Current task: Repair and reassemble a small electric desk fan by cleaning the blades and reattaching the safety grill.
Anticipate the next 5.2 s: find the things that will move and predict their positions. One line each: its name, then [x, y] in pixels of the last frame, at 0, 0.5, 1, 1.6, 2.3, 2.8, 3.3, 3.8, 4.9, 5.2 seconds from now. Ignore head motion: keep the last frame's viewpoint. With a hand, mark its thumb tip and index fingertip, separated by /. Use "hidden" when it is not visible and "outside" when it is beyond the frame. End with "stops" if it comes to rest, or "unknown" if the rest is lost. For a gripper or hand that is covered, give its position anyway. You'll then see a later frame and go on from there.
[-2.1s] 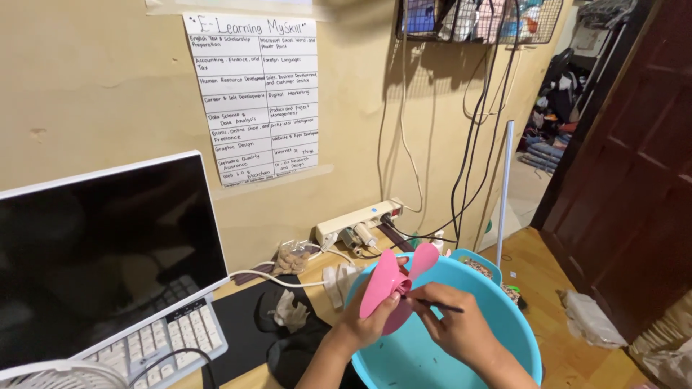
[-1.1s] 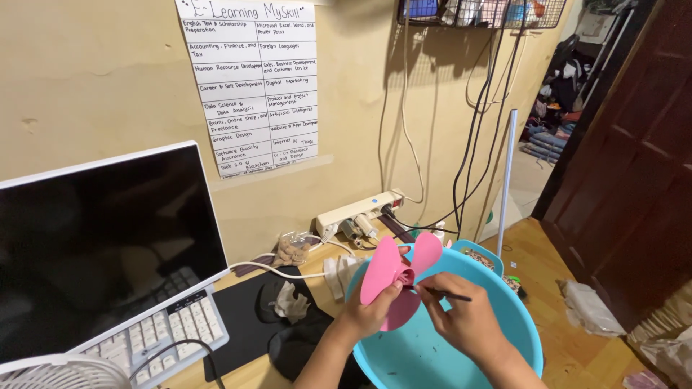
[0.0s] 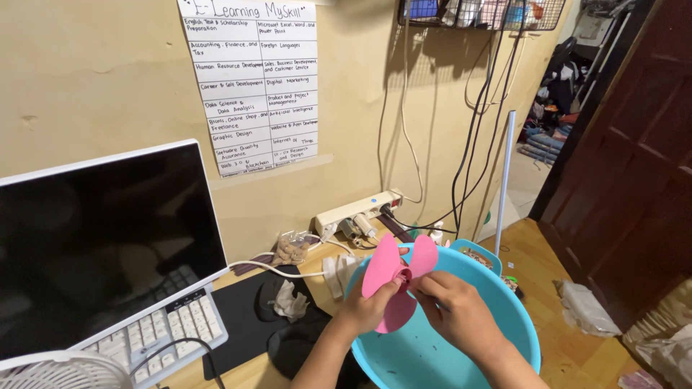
pink fan blade: [399, 279] [404, 279] [404, 279] [398, 282] [402, 287] [398, 289] [395, 286] [397, 286] [263, 266] [200, 351]
thin black brush: [430, 296] [432, 291] [433, 290] [474, 304] [447, 296] [453, 296] [437, 315] [441, 312] [415, 314] hidden
left hand: [400, 280]/[405, 253] [398, 278]/[405, 254] [398, 278]/[407, 255] [384, 270]/[395, 258] [391, 292]/[408, 262] [383, 289]/[400, 256] [375, 285]/[385, 267] [383, 286]/[397, 258] [275, 276]/[261, 240] [203, 361]/[185, 327]
right hand: [417, 296]/[416, 289] [422, 289]/[424, 285] [423, 288]/[423, 282] [451, 291]/[451, 290] [428, 297]/[426, 302] [430, 299]/[426, 303] [415, 310]/[407, 303] [414, 310]/[414, 304] [397, 312]/[397, 310] outside/[286, 388]

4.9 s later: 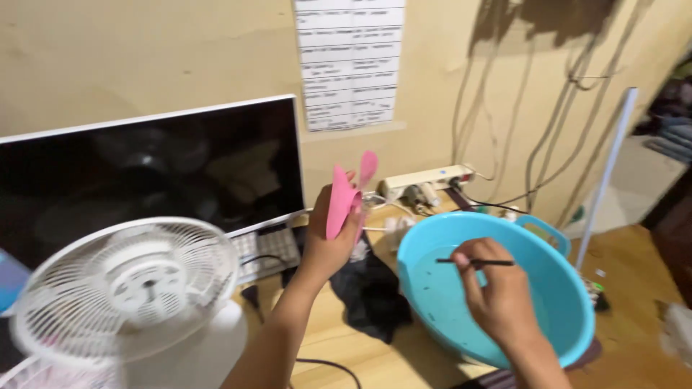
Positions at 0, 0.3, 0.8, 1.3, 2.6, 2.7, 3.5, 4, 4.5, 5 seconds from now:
pink fan blade: [349, 199] [294, 256] [298, 282] [309, 302] [281, 282] [280, 283] [286, 259] [289, 259] [297, 245] [296, 243]
crumpled white wipe: [360, 251] [360, 251] [353, 247] [300, 239] [296, 264] [297, 262] [325, 253] [298, 272] [321, 249] [310, 248]
left hand: [358, 208]/[350, 178] [295, 265]/[286, 236] [296, 283]/[291, 266] [319, 316]/[323, 293] [277, 264]/[295, 266] [278, 257]/[293, 265] [281, 243]/[279, 217] [293, 260]/[288, 218] [296, 244]/[297, 225] [301, 246]/[282, 208]
right hand: [459, 257]/[459, 256] [332, 308]/[349, 312] [352, 256]/[351, 253] [309, 264]/[299, 255] [307, 294]/[291, 278] [305, 291]/[292, 275] [334, 259]/[331, 247] [310, 292]/[293, 262] [326, 262]/[325, 249] [310, 280]/[306, 263]

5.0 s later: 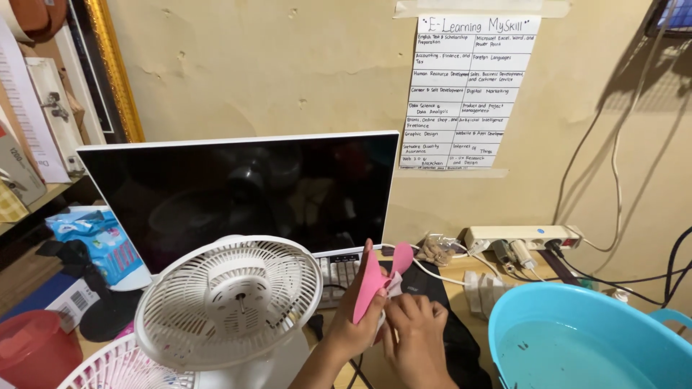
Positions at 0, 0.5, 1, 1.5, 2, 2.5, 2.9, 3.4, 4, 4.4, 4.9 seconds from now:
pink fan blade: [378, 283] [370, 284] [378, 291] [390, 301] [382, 303] [365, 330] [356, 337] [357, 334] [360, 327] [357, 326] [362, 317]
crumpled white wipe: [391, 290] [413, 303] [392, 309] [427, 291] [411, 292] [388, 322] [374, 341] [391, 331] [380, 324] [375, 320] [427, 289]
left hand: [384, 287]/[368, 244] [365, 282]/[341, 242] [362, 300]/[346, 257] [377, 300]/[394, 306] [373, 289]/[387, 272] [359, 313]/[380, 297] [337, 323]/[354, 317] [361, 313]/[393, 313] [362, 313]/[392, 308] [359, 304]/[376, 306] [355, 301]/[396, 289]
right hand: [386, 325]/[384, 306] [423, 309]/[419, 297] [394, 324]/[395, 310] [443, 294]/[445, 281] [425, 301]/[420, 283] [398, 337]/[378, 318] [365, 364]/[367, 331] [400, 344]/[396, 326] [396, 334]/[387, 320] [388, 342]/[368, 321] [436, 298]/[435, 294]

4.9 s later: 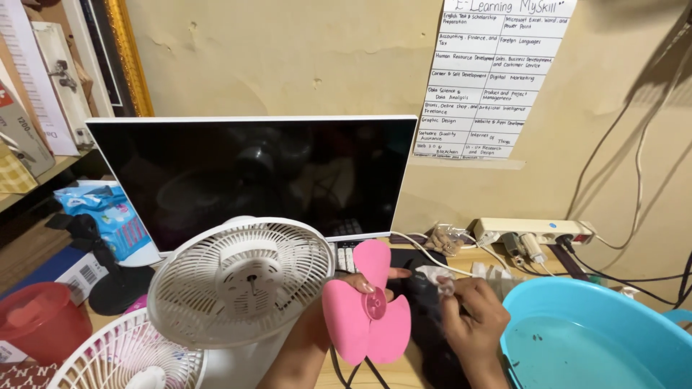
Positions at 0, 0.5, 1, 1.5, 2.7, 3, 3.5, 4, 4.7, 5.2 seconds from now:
pink fan blade: [371, 304] [365, 311] [377, 295] [392, 289] [397, 294] [394, 294] [402, 306] [374, 254] [385, 258] [382, 294]
crumpled white wipe: [438, 280] [385, 320] [424, 302] [398, 302] [408, 295] [405, 292] [423, 306] [383, 300] [433, 294] [402, 285]
left hand: [365, 288]/[406, 278] [373, 296]/[402, 283] [378, 304]/[389, 265] [397, 310]/[395, 275] [402, 315]/[406, 280] [401, 309]/[403, 279] [403, 304]/[410, 293] [372, 270]/[383, 273] [377, 264]/[389, 252] [381, 297]/[388, 292]
right hand: [446, 289]/[445, 285] [397, 332]/[376, 314] [442, 294]/[436, 287] [406, 320]/[404, 300] [414, 318]/[412, 289] [419, 307]/[404, 287] [425, 310]/[423, 301] [365, 332]/[373, 305] [451, 282]/[447, 276] [420, 320]/[401, 265]

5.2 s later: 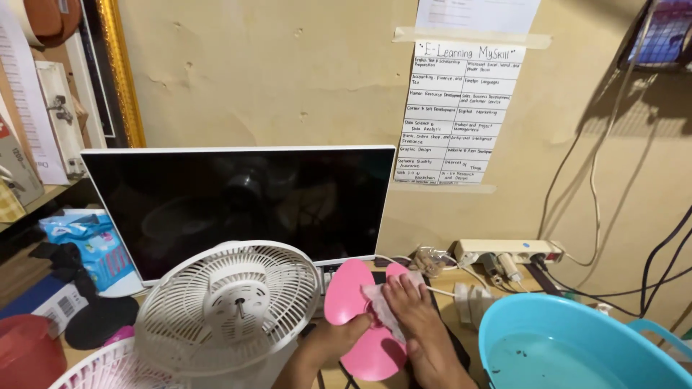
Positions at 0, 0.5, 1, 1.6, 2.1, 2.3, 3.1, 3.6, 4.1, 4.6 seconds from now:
pink fan blade: [371, 317] [357, 301] [347, 302] [355, 292] [353, 278] [371, 278] [357, 297] [340, 296] [337, 294] [332, 292]
crumpled white wipe: [389, 304] [392, 300] [398, 320] hidden hidden hidden [420, 325] stops
white desk fan body with rear grill: [234, 308] [234, 308] [234, 308] [234, 308] [259, 313] [289, 311] [283, 308] [281, 306] stops
left hand: [370, 319]/[377, 315] [351, 307]/[363, 310] [335, 305]/[356, 301] [296, 348]/[275, 354] [235, 337]/[235, 312] [274, 351]/[275, 327] [255, 312]/[233, 279] [249, 314]/[229, 278] [247, 316]/[230, 278] [252, 318]/[224, 284]
right hand: [408, 338]/[389, 286] [395, 368]/[391, 303] [399, 307]/[398, 287] [357, 319]/[352, 282] [363, 287]/[362, 267] [364, 289]/[360, 270] [348, 321]/[354, 290] [340, 321]/[343, 294] [336, 322]/[342, 293] [340, 315]/[343, 285]

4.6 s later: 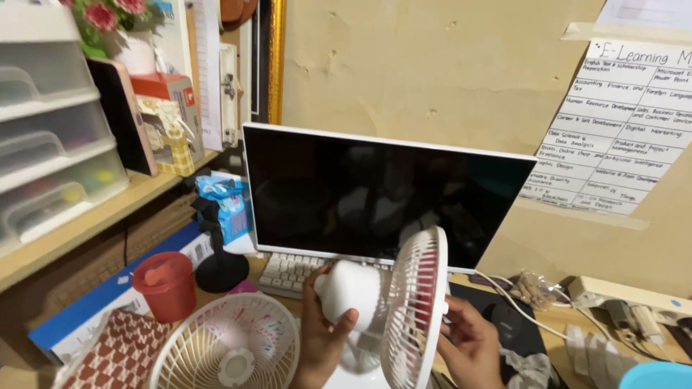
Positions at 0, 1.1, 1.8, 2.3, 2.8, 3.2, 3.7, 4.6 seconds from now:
pink fan blade: [426, 303] [440, 305] [438, 305] [433, 298] [425, 297] [406, 310] [368, 310] [369, 325]
white desk fan body with rear grill: [394, 307] [396, 308] [398, 308] [399, 300] [398, 296] [382, 305] [369, 316] [366, 330]
white round front fan grill: [229, 353] [229, 353] [229, 353] [229, 353] [229, 353] [229, 353] [236, 339] [488, 247]
left hand: [352, 311]/[324, 269] [359, 320]/[327, 278] [360, 322]/[327, 278] [335, 243]/[349, 242] [358, 250]/[357, 259] [310, 268]/[298, 258] [190, 292]/[186, 276] [302, 255]/[308, 214]
right hand: [431, 329]/[439, 299] [439, 326]/[443, 292] [452, 334]/[440, 297] [483, 250]/[461, 218] [470, 253]/[455, 212] [421, 275]/[436, 250] [346, 308]/[384, 270] [531, 314]/[548, 283]

